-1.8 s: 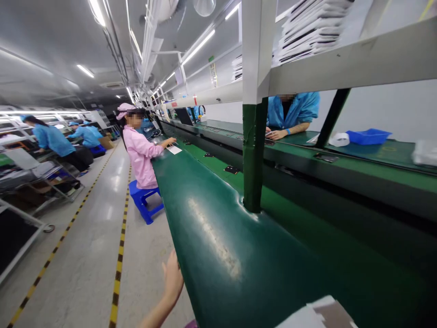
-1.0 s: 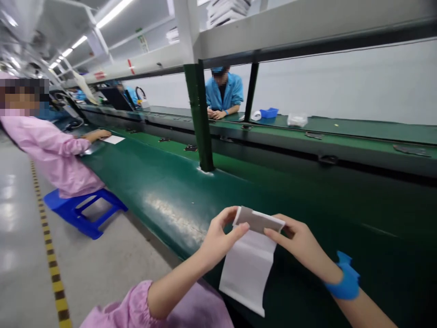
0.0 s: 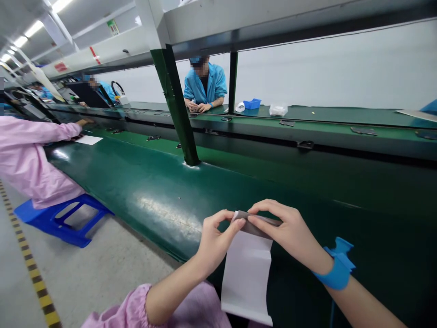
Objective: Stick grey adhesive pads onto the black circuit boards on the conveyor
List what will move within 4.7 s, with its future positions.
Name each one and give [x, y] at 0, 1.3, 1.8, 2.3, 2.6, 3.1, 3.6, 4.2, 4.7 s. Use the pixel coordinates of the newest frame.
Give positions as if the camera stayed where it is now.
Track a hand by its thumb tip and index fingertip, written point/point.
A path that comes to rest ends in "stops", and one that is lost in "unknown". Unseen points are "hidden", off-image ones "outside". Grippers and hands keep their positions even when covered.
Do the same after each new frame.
white backing sheet with grey adhesive pads: [249, 262] [264, 240] [260, 228] [256, 226] [253, 230] [226, 204] [223, 189] [223, 188] [219, 186]
left hand: [242, 219]/[244, 223] [253, 205]/[244, 204] [260, 204]/[249, 203] [256, 202]/[247, 203] [255, 198]/[251, 201] [228, 183]/[229, 185] [223, 180]/[225, 181] [223, 178]/[225, 180] [216, 171]/[217, 174]
right hand: [251, 215]/[249, 219] [259, 204]/[261, 207] [257, 204]/[258, 203] [264, 199]/[262, 198] [272, 190]/[270, 193] [234, 151]/[240, 157] [223, 148]/[225, 152] [228, 150]/[231, 151] [215, 165]/[219, 169]

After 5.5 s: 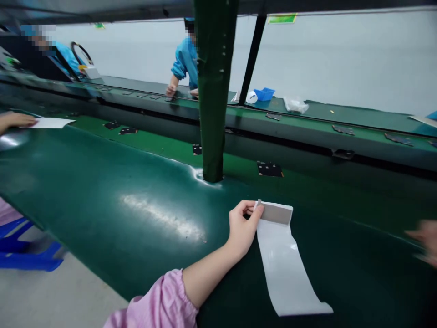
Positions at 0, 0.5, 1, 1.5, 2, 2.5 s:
white backing sheet with grey adhesive pads: [282, 255] [281, 259] [286, 261] [275, 224] [276, 225] [284, 241]
black circuit board: [270, 169] [270, 169] [270, 169] [283, 173] [295, 176] [304, 178]

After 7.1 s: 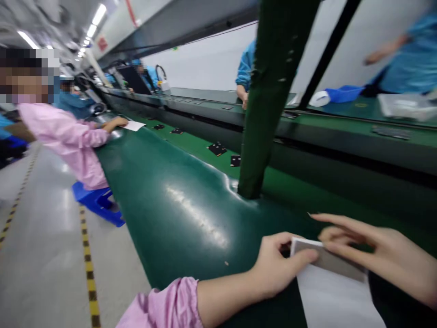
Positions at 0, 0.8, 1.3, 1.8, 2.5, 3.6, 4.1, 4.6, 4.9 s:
white backing sheet with grey adhesive pads: [333, 284] [311, 260] [313, 259] [311, 265] [313, 290] outside [331, 326] [323, 323] [321, 321]
black circuit board: [236, 161] [236, 161] [236, 161] [236, 161] [331, 181] outside stops
left hand: [327, 255]/[318, 252] [299, 228]/[292, 223] [301, 229]/[294, 224] [300, 229]/[294, 223] [293, 221]/[286, 221] [320, 254]/[301, 248] [322, 258]/[317, 261] [319, 255]/[310, 259] [320, 255]/[308, 258]

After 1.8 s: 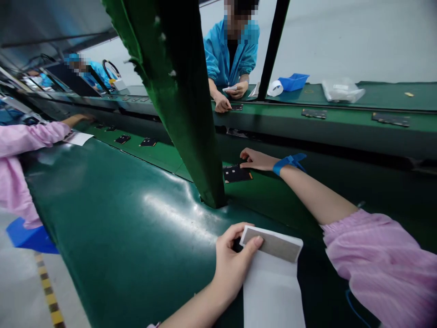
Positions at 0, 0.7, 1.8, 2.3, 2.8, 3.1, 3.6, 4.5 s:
white backing sheet with grey adhesive pads: [272, 278] [275, 312] outside outside outside outside outside outside
black circuit board: [237, 174] [279, 180] outside stops
black circuit board: [181, 156] [181, 156] [181, 156] [181, 156] [181, 156] [181, 156] [181, 156] [274, 180]
left hand: [260, 237]/[255, 230] [250, 233]/[247, 231] [276, 272]/[260, 265] [278, 274]/[275, 278] [277, 269]/[269, 275] [278, 268]/[268, 274] [273, 257]/[264, 262] [275, 258]/[267, 263]
right hand: [241, 163]/[241, 159] [267, 163]/[270, 152] [304, 273]/[303, 280] [302, 278]/[302, 294] [324, 273]/[319, 275] [320, 269]/[322, 280] [282, 180]/[279, 182] [269, 177]/[290, 168]

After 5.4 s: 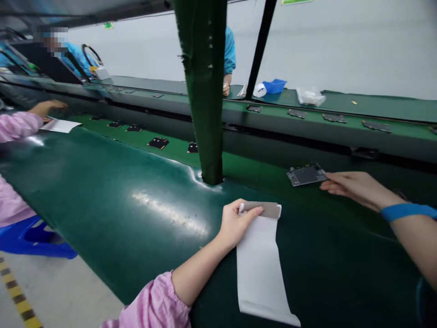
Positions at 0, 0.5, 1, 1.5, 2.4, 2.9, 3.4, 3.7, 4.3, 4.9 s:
white backing sheet with grey adhesive pads: [260, 260] [265, 256] [265, 254] [262, 249] [260, 247] [260, 254] [260, 254] [260, 256] [257, 250] [259, 236]
black circuit board: [307, 174] [335, 185] [335, 185] [335, 185] [335, 185] [335, 185] [335, 185] [335, 185] hidden hidden
black circuit board: [193, 148] [193, 148] [193, 148] [193, 148] [193, 148] [231, 156] [268, 156] [282, 169] [299, 170] [299, 170]
right hand: [323, 172]/[324, 181] [281, 198]/[277, 204] [282, 197]/[282, 204] [229, 149]/[228, 151] [236, 154]/[236, 155] [229, 157]/[239, 148] [267, 144]/[264, 143] [284, 170]/[281, 167] [271, 200]/[275, 205] [235, 157]/[235, 161]

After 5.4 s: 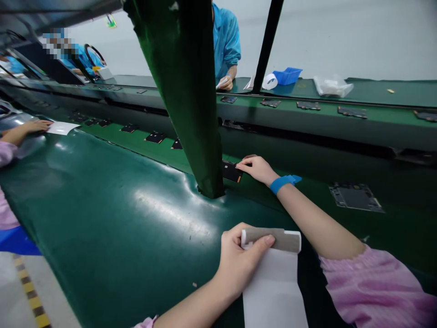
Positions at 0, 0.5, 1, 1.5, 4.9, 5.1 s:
white backing sheet with grey adhesive pads: [272, 278] [272, 291] [267, 288] [270, 301] [268, 270] [267, 307]
black circuit board: [231, 172] [231, 172] [239, 174] [279, 185] hidden hidden
black circuit board: [178, 144] [178, 144] [178, 144] [178, 144] hidden [273, 178]
right hand: [237, 165]/[236, 169] [246, 163]/[248, 161] [231, 178]/[229, 161] [291, 193]/[295, 162] unknown

